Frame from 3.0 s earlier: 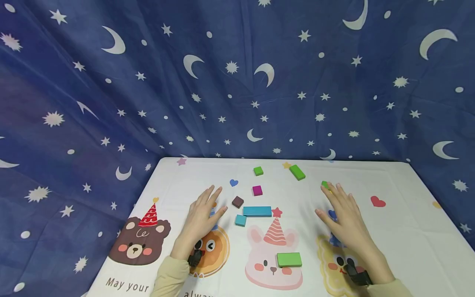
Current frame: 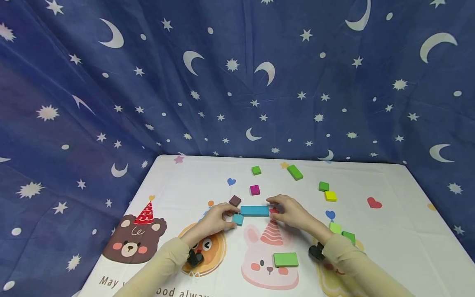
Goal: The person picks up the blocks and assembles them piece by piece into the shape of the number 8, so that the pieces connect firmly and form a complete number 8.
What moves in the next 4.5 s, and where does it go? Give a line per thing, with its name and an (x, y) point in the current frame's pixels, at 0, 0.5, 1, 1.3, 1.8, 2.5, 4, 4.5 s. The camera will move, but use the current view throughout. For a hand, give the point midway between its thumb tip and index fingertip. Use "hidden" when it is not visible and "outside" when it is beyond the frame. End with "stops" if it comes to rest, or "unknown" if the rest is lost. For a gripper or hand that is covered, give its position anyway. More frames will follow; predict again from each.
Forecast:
right hand: (267, 208) (264, 210) (262, 211) (263, 212) (268, 213) (269, 213) (320, 217) (332, 226)

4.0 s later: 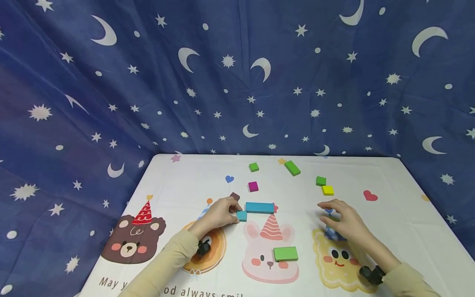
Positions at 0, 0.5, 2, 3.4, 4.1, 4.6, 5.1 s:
light green square block: hidden (333, 222) (334, 221) (316, 215) (303, 215) (287, 215) (281, 217)
right hand: (318, 211) (330, 219) (330, 222) (313, 215) (301, 215) (286, 216) (279, 218)

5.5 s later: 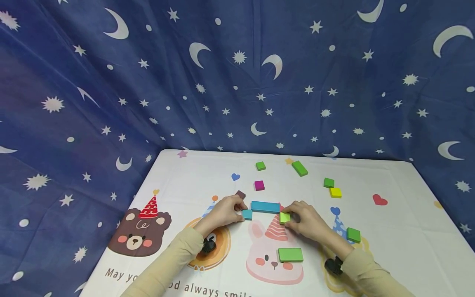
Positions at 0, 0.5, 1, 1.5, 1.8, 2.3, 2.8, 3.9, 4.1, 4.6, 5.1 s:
left hand: (245, 215) (244, 215) (245, 215) (245, 215) (245, 215) (245, 215) (244, 213) (237, 200) (237, 196) stops

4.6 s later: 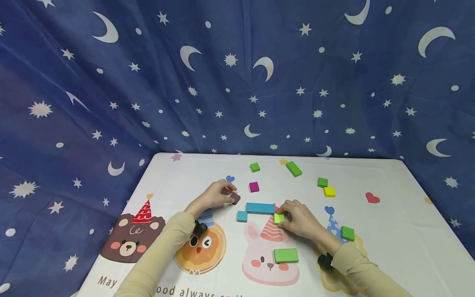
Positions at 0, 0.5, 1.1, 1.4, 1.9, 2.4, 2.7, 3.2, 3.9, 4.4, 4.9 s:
brown square block: (235, 198) (235, 198) (235, 198) (234, 198) (234, 197) (235, 197) (235, 198) (232, 201) (230, 210) (232, 219) (238, 227)
left hand: (234, 195) (233, 197) (232, 197) (232, 198) (232, 197) (232, 197) (232, 198) (230, 202) (228, 212) (230, 221) (235, 229)

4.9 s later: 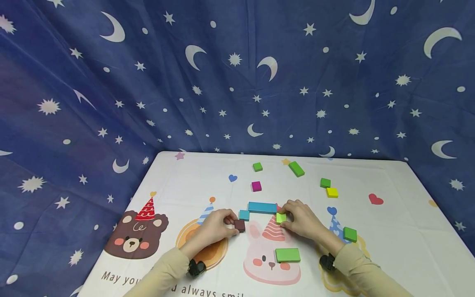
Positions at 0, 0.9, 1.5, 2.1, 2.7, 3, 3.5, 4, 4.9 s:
right hand: (279, 220) (278, 220) (278, 219) (279, 219) (279, 219) (279, 220) (279, 219) (279, 218) (300, 222)

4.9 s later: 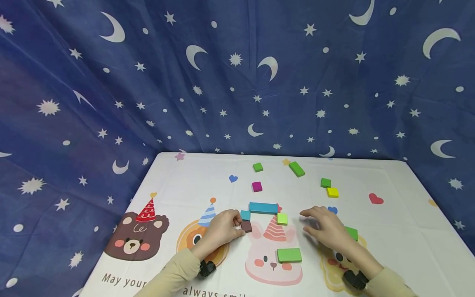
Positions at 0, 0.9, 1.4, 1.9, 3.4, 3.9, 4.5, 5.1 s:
green square block: (352, 233) (352, 233) (352, 233) (351, 234) (351, 233) (350, 232) (347, 230) (339, 230)
right hand: (301, 221) (330, 228) (341, 230) (347, 233) (347, 234) (346, 234) (343, 231) (335, 230)

